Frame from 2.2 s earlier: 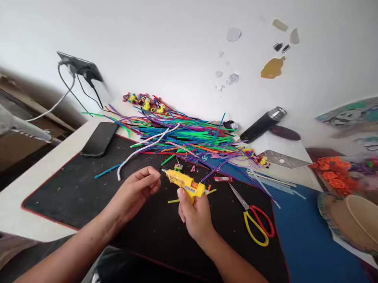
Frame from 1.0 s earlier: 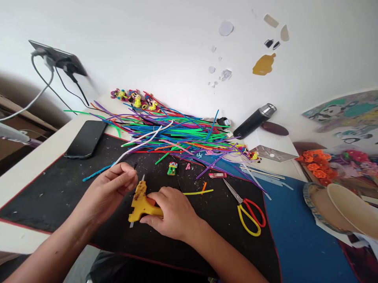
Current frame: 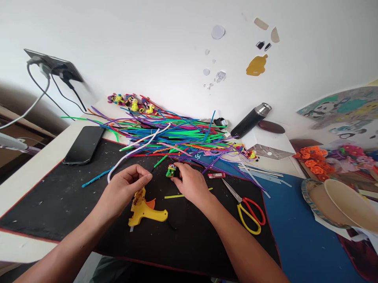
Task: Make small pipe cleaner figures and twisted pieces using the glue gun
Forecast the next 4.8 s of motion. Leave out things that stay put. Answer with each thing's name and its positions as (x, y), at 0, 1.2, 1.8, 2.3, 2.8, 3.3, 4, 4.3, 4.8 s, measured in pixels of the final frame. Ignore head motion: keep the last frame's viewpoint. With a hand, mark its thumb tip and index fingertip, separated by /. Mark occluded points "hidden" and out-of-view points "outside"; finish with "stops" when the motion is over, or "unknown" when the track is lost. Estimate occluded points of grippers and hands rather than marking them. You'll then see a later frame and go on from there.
green pipe cleaner figure: (171, 171) (174, 171) (174, 175) (178, 172) (186, 177) (184, 179) (180, 181) (181, 181) (183, 181)
tiny black pipe cleaner piece: (152, 173) (157, 174) (162, 178) (158, 175) (164, 179) (169, 178) (168, 181) (168, 182) hidden
left hand: (155, 174)/(147, 181) (159, 177)/(152, 183) (163, 179)/(158, 183) (159, 180)/(154, 183) (165, 184)/(159, 185) (167, 182)/(163, 188) (166, 183)/(163, 189) (166, 185)/(165, 188) (167, 187)/(167, 187)
right hand: (173, 177)/(174, 164) (170, 178)/(174, 166) (169, 183)/(170, 168) (169, 183)/(171, 164) (176, 186)/(178, 167) (176, 189)/(178, 169) (173, 192)/(174, 171) stops

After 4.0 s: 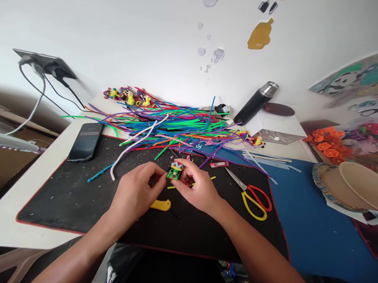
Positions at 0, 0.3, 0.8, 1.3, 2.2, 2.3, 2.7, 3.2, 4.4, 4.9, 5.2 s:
left hand: (165, 175)/(163, 180) (165, 176)/(164, 180) (166, 178)/(167, 179) (168, 171)/(169, 175) (172, 170)/(167, 179) (171, 169)/(167, 177) (172, 171)/(167, 181) (172, 173)/(168, 178) (171, 176)/(170, 173) (174, 180)/(181, 164) (174, 179)/(184, 165)

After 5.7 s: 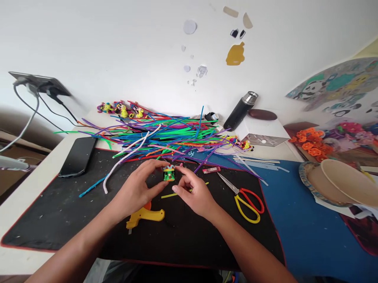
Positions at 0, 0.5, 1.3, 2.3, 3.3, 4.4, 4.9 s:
green pipe cleaner figure: (169, 174) (170, 171) (169, 171) (169, 171) (173, 180) (176, 176) (175, 176)
left hand: (167, 180)/(169, 166) (168, 177)/(169, 162) (168, 178)/(170, 164) (168, 178)/(169, 163) (170, 185)/(175, 172) (166, 190)/(167, 186) (165, 190)/(169, 186)
right hand: (173, 188)/(173, 168) (177, 181)/(175, 171) (177, 182)/(174, 171) (178, 181)/(175, 171) (175, 187)/(174, 169) stops

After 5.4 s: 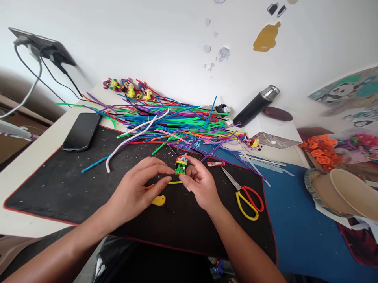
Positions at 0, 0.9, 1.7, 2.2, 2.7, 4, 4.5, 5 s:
green pipe cleaner figure: (181, 165) (176, 168) (170, 163) (171, 163) (172, 154) stops
left hand: (170, 177)/(174, 174) (170, 180)/(178, 158) (169, 168)/(171, 155) (168, 168)/(172, 155) (170, 157)/(176, 149) (169, 161)/(175, 146) (167, 159)/(173, 150) (162, 162)/(167, 145)
right hand: (179, 175)/(181, 158) (175, 178)/(176, 159) (181, 175)/(180, 166) (178, 177)/(176, 169) (194, 167)/(189, 165) (190, 172)/(184, 171) (189, 166)/(184, 165) (188, 157)/(188, 156)

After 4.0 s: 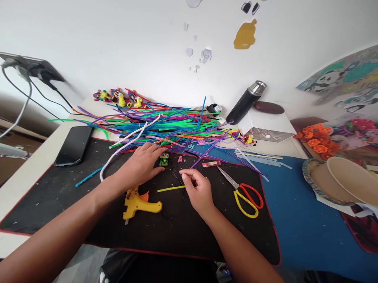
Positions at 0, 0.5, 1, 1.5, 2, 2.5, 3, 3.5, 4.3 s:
small pink pipe cleaner piece: (180, 159) (180, 159) (180, 159) (179, 160) (176, 164) (171, 171) (173, 173) (173, 174) (173, 178)
left hand: (164, 166)/(169, 150) (162, 164)/(167, 155) (156, 168)/(160, 151) (150, 172)/(154, 157) (159, 172)/(161, 166) (170, 174)/(169, 182) (175, 177)/(173, 185) (175, 177)/(173, 184) (175, 180)/(169, 190)
right hand: (184, 175)/(179, 175) (183, 169)/(179, 169) (183, 160)/(183, 159) (181, 161)/(181, 159) (177, 162)/(181, 165) (172, 169)/(177, 171) (176, 170)/(177, 174) (175, 173)/(175, 177) (174, 178)/(174, 181)

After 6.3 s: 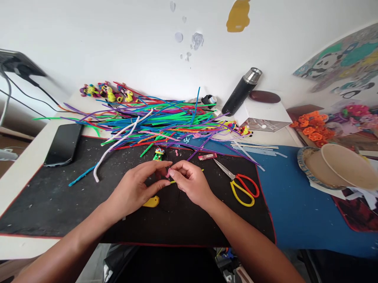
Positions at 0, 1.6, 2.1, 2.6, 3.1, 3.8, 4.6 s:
yellow hot glue gun: (148, 202) (132, 194) (129, 172) (126, 144) (137, 143) (142, 136) (149, 114)
small pink pipe cleaner piece: (168, 173) (169, 173) (169, 172) (174, 171) (177, 174) (176, 175) (183, 152)
short yellow pipe cleaner: (173, 182) (173, 182) (173, 182) (167, 159) (177, 156) stops
left hand: (169, 180)/(171, 166) (147, 209)/(154, 196) unknown
right hand: (168, 171)/(170, 174) (171, 169)/(172, 175) (170, 168)/(171, 174) (177, 168)/(178, 173) (179, 170)/(179, 176) (178, 171)/(178, 177) (186, 147)/(186, 153)

